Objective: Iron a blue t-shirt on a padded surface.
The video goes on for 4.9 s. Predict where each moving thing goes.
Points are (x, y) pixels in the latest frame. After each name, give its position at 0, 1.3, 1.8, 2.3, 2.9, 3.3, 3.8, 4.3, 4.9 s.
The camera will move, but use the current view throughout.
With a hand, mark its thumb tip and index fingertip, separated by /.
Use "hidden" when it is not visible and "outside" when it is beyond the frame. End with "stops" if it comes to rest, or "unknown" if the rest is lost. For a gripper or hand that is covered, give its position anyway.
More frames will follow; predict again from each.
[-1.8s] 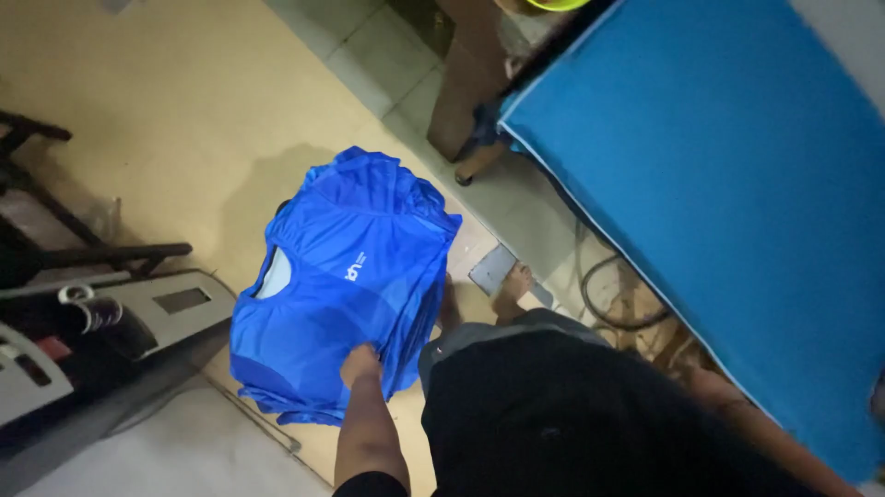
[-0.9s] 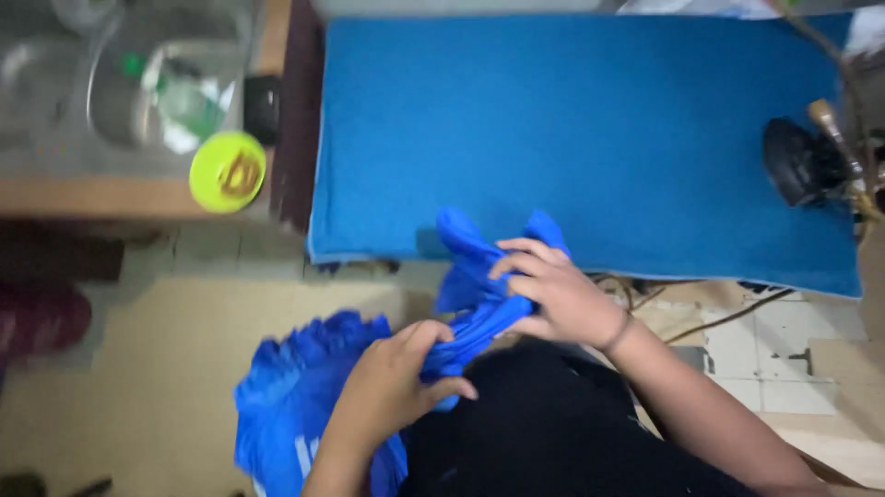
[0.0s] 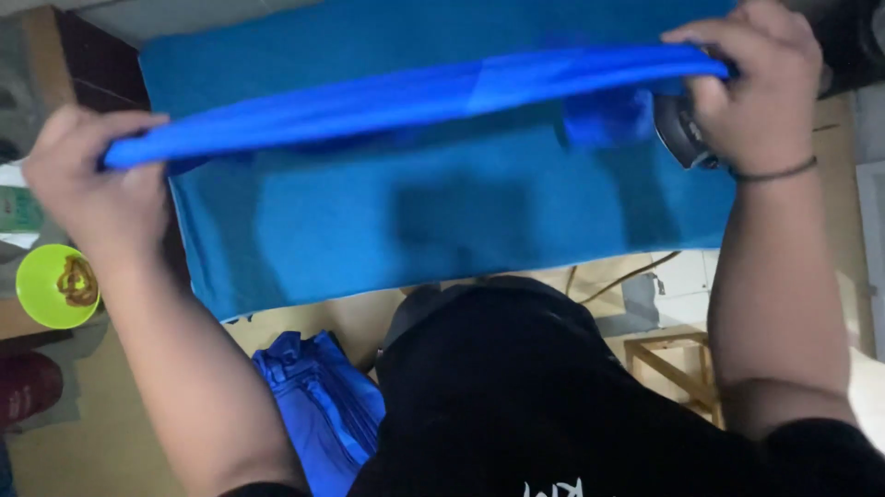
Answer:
blue t-shirt with white logo: (415, 99) (413, 69) (414, 132) (415, 182) (438, 137) (426, 160) (419, 160) (415, 159) (437, 175)
left hand: (163, 163)/(168, 135) (135, 14)/outside (57, 247)/(75, 237) (113, 93)/(121, 96) (342, 195)/(317, 194) (310, 240)/(311, 241) (264, 153)/(222, 158) (218, 161)/(194, 170) (466, 80)/(448, 93)
right hand: (690, 95)/(673, 72) (668, 45)/(698, 42) unknown

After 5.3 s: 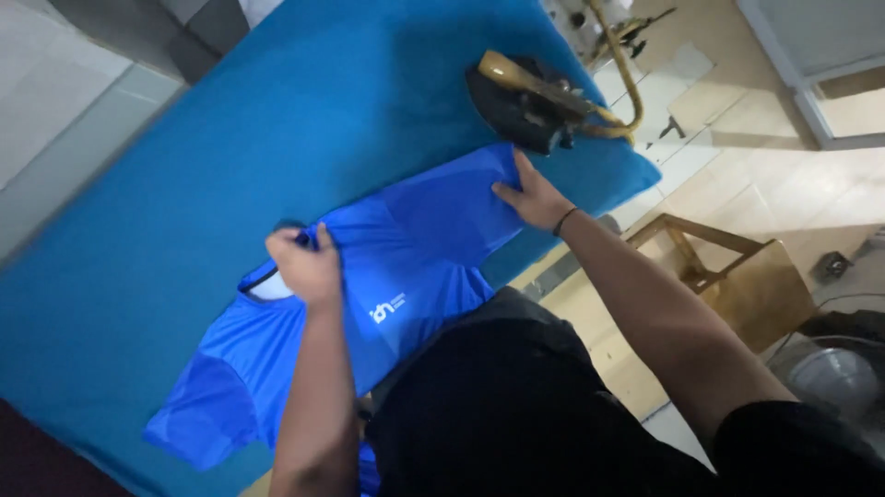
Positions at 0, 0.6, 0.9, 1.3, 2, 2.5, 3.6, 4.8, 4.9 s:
blue t-shirt with white logo: (355, 324) (373, 322) (366, 328) (364, 331) (376, 322) (397, 306) (380, 311) (360, 329) (355, 333)
left hand: (329, 221)/(311, 227) (389, 169)/(379, 166) (394, 169)/(380, 169) (396, 172)/(380, 168) (291, 266)/(256, 259) (157, 399)/(152, 407) (138, 416)/(131, 404) (229, 271)/(218, 271) (227, 274)/(215, 274)
right hand: (496, 181)/(515, 137) (504, 189)/(512, 137) (508, 180)/(522, 132) (443, 201)/(453, 163) (435, 222)/(447, 175) (251, 347)/(226, 312) (214, 356)/(196, 312) (315, 225)/(320, 211) (316, 224)/(321, 211)

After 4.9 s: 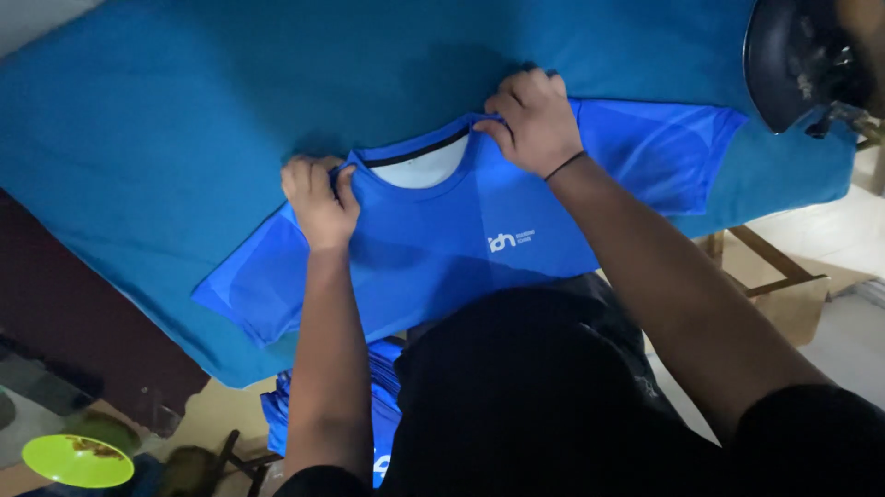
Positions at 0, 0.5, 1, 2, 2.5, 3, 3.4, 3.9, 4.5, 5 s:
blue t-shirt with white logo: (440, 251) (433, 232) (435, 245) (423, 263) (423, 263) (423, 263) (423, 263) (423, 263) (496, 239) (517, 268)
left hand: (352, 165)/(339, 163) (413, 173)/(406, 166) (553, 149)/(541, 92) (635, 247)/(629, 160) (636, 231)/(615, 157) (627, 219)/(602, 147) (630, 211)/(620, 148) (624, 260)/(626, 221) (728, 266)/(748, 237) (729, 256)/(722, 249)
right hand: (481, 127)/(493, 111) (503, 125)/(527, 93) (623, 149)/(662, 92) (647, 241)/(682, 193) (664, 318)/(651, 321) (699, 388)/(689, 382) (630, 398)/(627, 395) (669, 334)/(662, 322) (677, 258)/(672, 239) (725, 292)/(718, 289)

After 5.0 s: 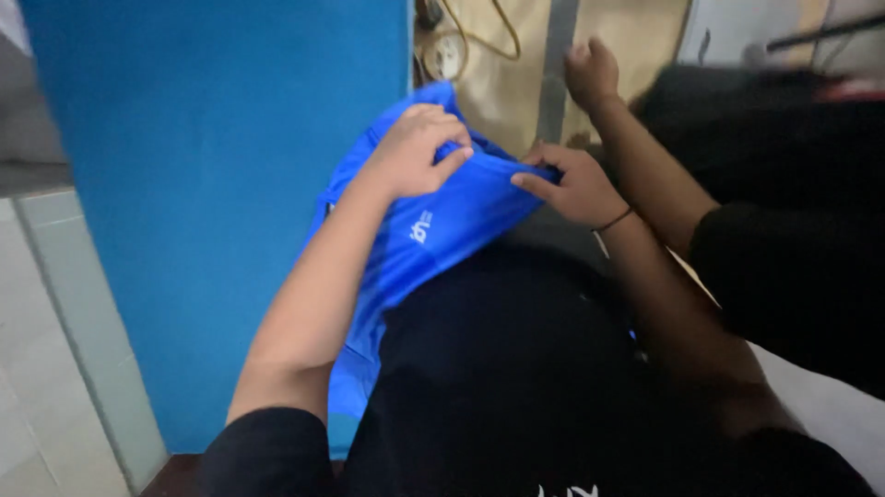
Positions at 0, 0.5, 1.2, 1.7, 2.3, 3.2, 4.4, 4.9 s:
blue t-shirt with white logo: (401, 255) (397, 246) (391, 231) (426, 191) (386, 227) (367, 204) (344, 183) (319, 208)
left hand: (468, 156)/(461, 152) (444, 193)/(428, 176) (382, 191)/(342, 189) (391, 262)/(374, 225) (206, 380)/(208, 376) (340, 375)/(338, 369) (225, 355)/(230, 370) (187, 331)/(161, 340)
right hand: (515, 183)/(522, 174) (521, 198)/(529, 187) (526, 184)/(543, 168) (524, 147)/(534, 107) outside (433, 165)/(436, 154) outside (200, 114)/(156, 59)

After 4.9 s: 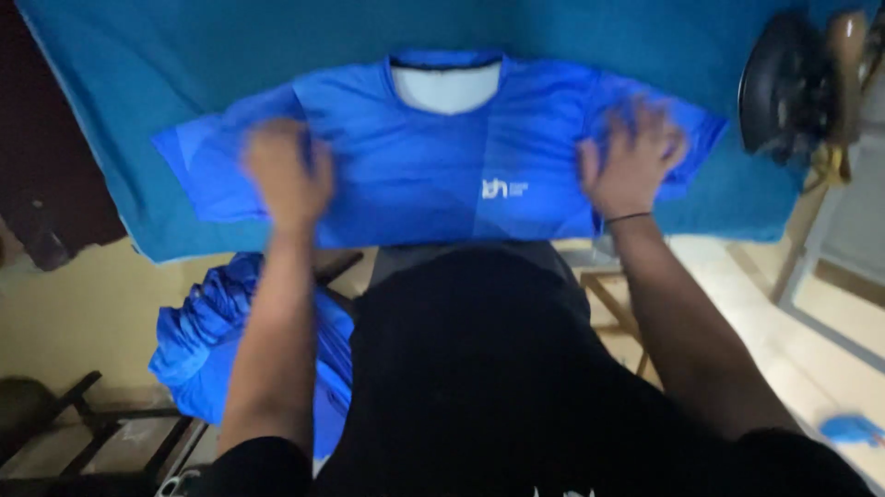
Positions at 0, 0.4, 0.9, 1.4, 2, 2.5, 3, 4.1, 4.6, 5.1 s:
blue t-shirt with white logo: (445, 191) (432, 208) (431, 223) (437, 231) (419, 222) (405, 215) (410, 216) (417, 189) stops
left hand: (321, 147)/(301, 126) (370, 86)/(363, 78) (444, 134)/(437, 119) (577, 163)/(596, 107) (567, 161)/(589, 102) (567, 160)/(589, 99) (568, 161)/(591, 97) (387, 180)/(368, 152) (265, 216)/(217, 176) (285, 218)/(242, 180)
right hand: (586, 141)/(617, 107) (500, 94)/(512, 81) (517, 117)/(539, 93) (693, 169)/(729, 170) (705, 179)/(712, 183) (687, 177)/(686, 172) (666, 199)/(751, 160) (544, 214)/(583, 164) (425, 239)/(436, 181) (522, 311)/(541, 285)

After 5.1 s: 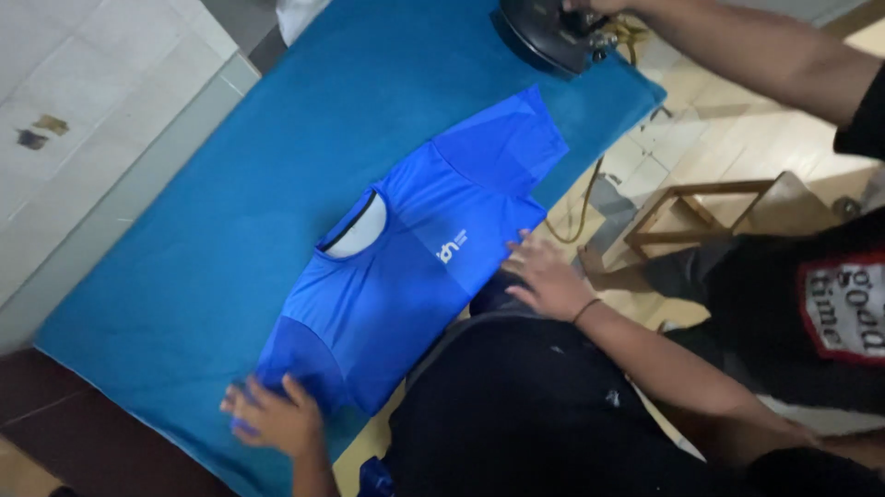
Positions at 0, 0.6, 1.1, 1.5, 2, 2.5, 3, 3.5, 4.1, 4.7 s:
black steam iron with wooden handle: (550, 33) (550, 33) (550, 33) (550, 33) (550, 33) (550, 33) (550, 33) outside outside outside
left hand: (295, 369)/(253, 366) (505, 173)/(490, 142) (614, 6)/(604, 2) outside outside (650, 5)/outside (643, 7)/outside outside (425, 256)/(422, 256) (580, 144)/(572, 142)
right hand: (507, 288)/(503, 256) (580, 244)/(585, 247) (638, 110)/(636, 98) outside outside outside outside outside outside outside

